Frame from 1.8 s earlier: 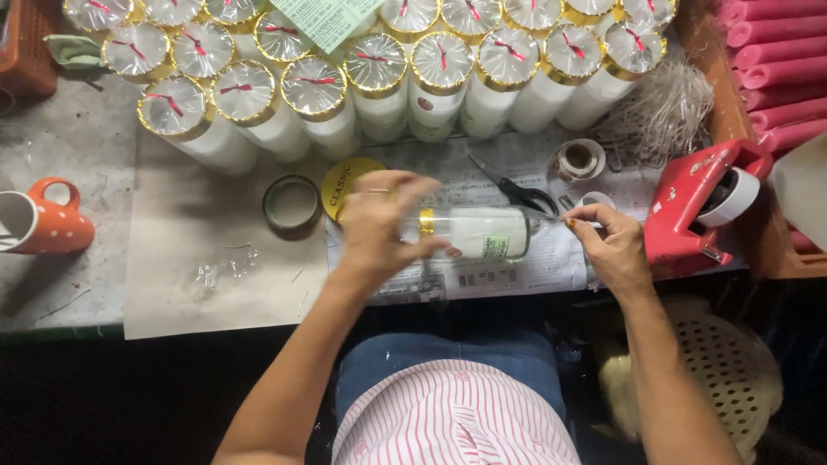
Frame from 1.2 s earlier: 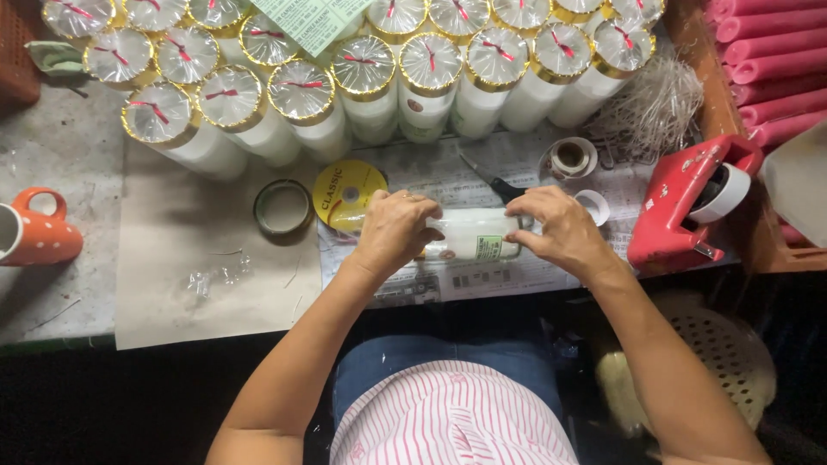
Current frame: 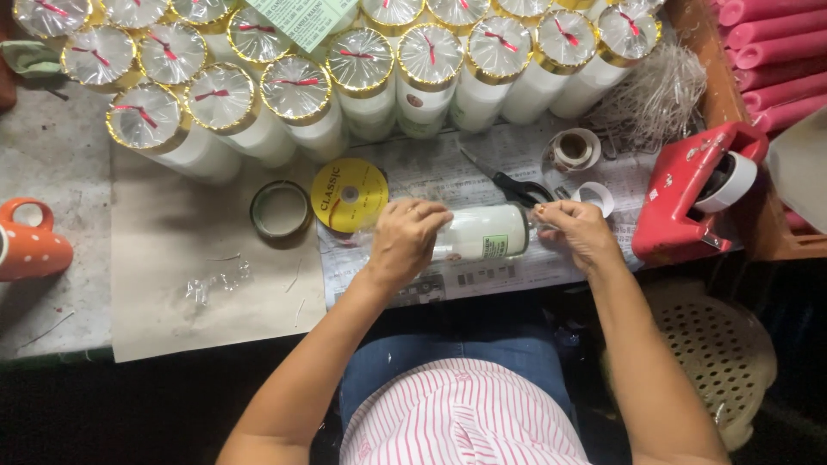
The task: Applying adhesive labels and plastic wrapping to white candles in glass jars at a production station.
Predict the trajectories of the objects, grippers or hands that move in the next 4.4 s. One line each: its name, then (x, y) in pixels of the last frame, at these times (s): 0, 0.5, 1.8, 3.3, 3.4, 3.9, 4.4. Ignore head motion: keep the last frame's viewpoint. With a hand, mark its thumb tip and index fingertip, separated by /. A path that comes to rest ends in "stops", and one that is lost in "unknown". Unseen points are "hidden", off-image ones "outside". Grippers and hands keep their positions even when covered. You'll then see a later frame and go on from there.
white candle in glass jar with gold rim: (472, 234) (462, 219) stops
clear plastic wrapping sheet: (465, 234) (453, 221) stops
left hand: (436, 223)/(450, 221) (432, 254)/(439, 208) (426, 248)/(439, 203) (428, 246)/(438, 204) (427, 246)/(437, 204) (425, 250)/(437, 203) (428, 253)/(429, 202)
right hand: (535, 212)/(536, 218) (694, 227)/(677, 224) (559, 221)/(556, 213) (718, 233)/(718, 237) (713, 231)/(711, 230) (691, 268)/(692, 269) (504, 243)/(507, 239)

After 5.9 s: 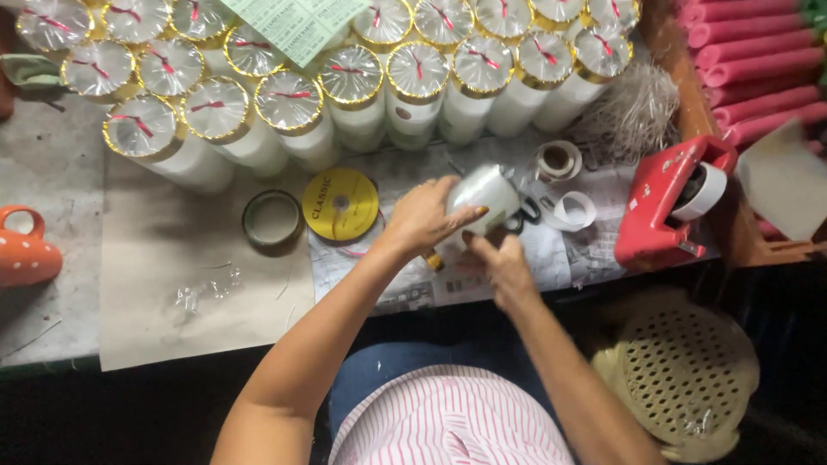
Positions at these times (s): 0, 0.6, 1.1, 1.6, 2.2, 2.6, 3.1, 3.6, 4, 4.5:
left hand: (484, 208)/(458, 184) (457, 238)/(437, 172) (471, 188)/(481, 180) (482, 204)/(476, 185) (486, 201)/(480, 189) (485, 201)/(476, 188) (479, 194)/(477, 187) (467, 195)/(469, 194) (466, 195)/(466, 193) (472, 196)/(474, 194)
right hand: (453, 231)/(466, 233) (466, 244)/(508, 179) (470, 214)/(471, 202) (584, 205)/(576, 193) (721, 233)/(724, 235) (630, 270)/(628, 273) (494, 218)/(498, 207) (475, 183)/(487, 163) (633, 179)/(633, 175) (702, 225)/(704, 226)

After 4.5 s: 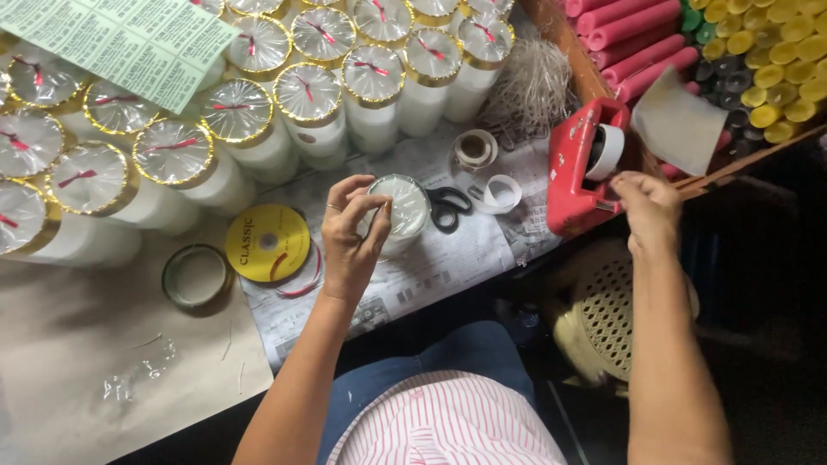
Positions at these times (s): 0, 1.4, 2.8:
left hand: (389, 208)/(390, 205) (354, 220)/(354, 189) (401, 248)/(368, 182)
right hand: (615, 181)/(617, 181) (387, 225)/(380, 175) (441, 258)/(436, 156)

